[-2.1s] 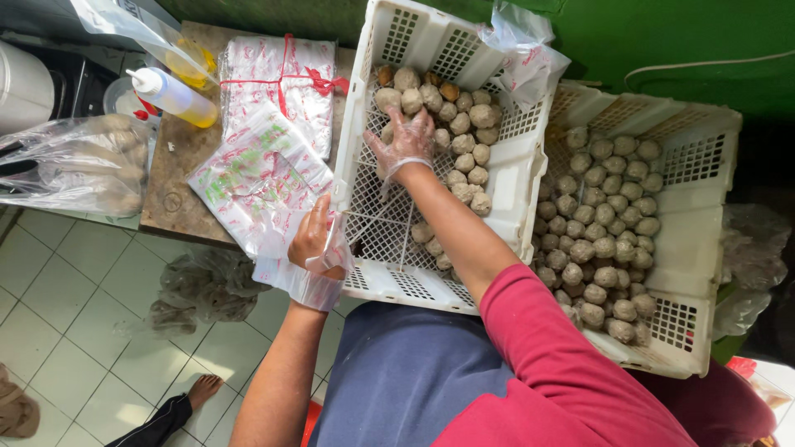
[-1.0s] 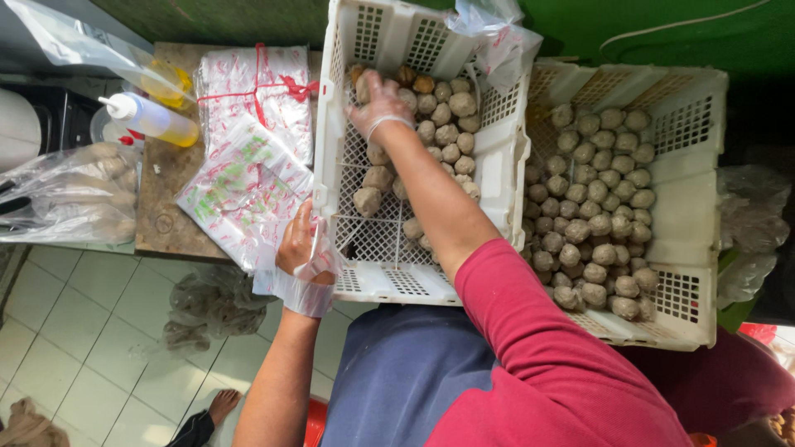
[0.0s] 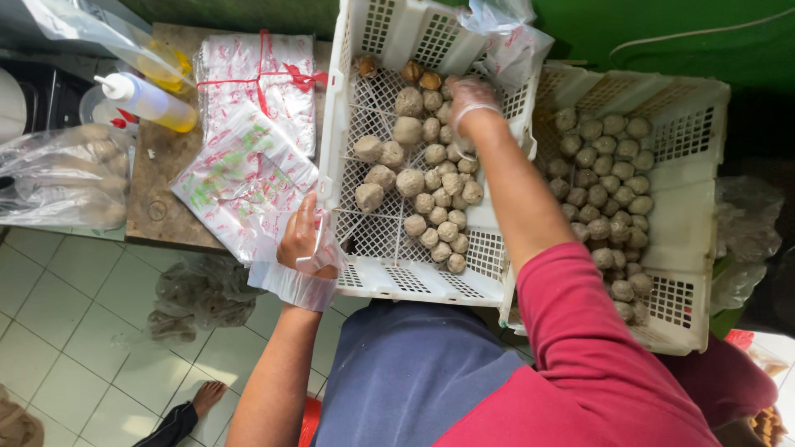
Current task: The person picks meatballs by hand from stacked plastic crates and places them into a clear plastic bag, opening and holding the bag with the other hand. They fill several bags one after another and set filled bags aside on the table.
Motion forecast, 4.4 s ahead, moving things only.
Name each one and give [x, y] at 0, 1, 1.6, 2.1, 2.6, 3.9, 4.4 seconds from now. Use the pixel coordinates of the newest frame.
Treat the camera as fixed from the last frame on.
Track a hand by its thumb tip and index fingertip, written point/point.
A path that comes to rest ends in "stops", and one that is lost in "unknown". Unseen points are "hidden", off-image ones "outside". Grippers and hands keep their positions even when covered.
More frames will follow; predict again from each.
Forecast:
clear plastic bag with pink print: [288, 266] [290, 267] [296, 254] [285, 248] [322, 344] [418, 280] [403, 299]
left hand: [323, 220]/[312, 192] [329, 220]/[318, 193] [349, 204]/[333, 173] [329, 207]/[320, 186] [355, 300]/[341, 282] [380, 307]/[378, 287] [366, 308]/[381, 306]
right hand: [450, 108]/[447, 79] [481, 176]/[479, 151] [534, 261]/[553, 245] [523, 264]/[536, 249] [498, 258]/[498, 238] [457, 235]/[440, 216] [425, 246]/[417, 243]

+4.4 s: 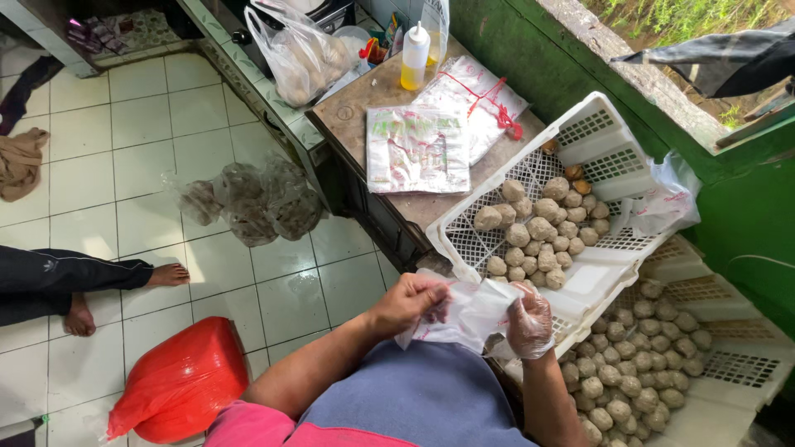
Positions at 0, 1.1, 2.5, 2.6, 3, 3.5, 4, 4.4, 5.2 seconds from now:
clear plastic bag with pink print: [466, 313] [411, 291] [399, 274] [397, 274] [396, 273] [399, 278] [401, 275] [397, 274] [409, 278]
left hand: [446, 293]/[454, 301] [447, 330]/[442, 330] [424, 206]/[424, 206] [423, 209]/[421, 208] [423, 209]/[421, 207] [423, 212]/[423, 209] [426, 209]/[427, 205] [423, 207]/[424, 205] [432, 195]/[436, 199]
right hand: [509, 292]/[501, 287] [429, 341]/[433, 325] [599, 357]/[597, 313] [622, 350]/[627, 311] [558, 372]/[566, 361] [599, 382]/[639, 366] [569, 430]/[562, 398] [616, 382]/[644, 358] outside/[593, 414]

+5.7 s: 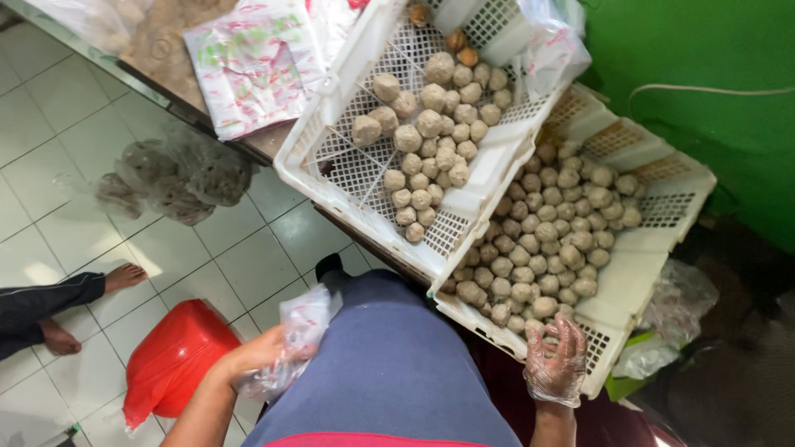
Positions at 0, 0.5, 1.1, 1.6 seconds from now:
clear plastic bag with pink print: [292, 341] [333, 267] [475, 45] outside
left hand: [306, 339]/[317, 318] [326, 258]/[354, 230] [472, 58]/[513, 35] [516, 0]/outside

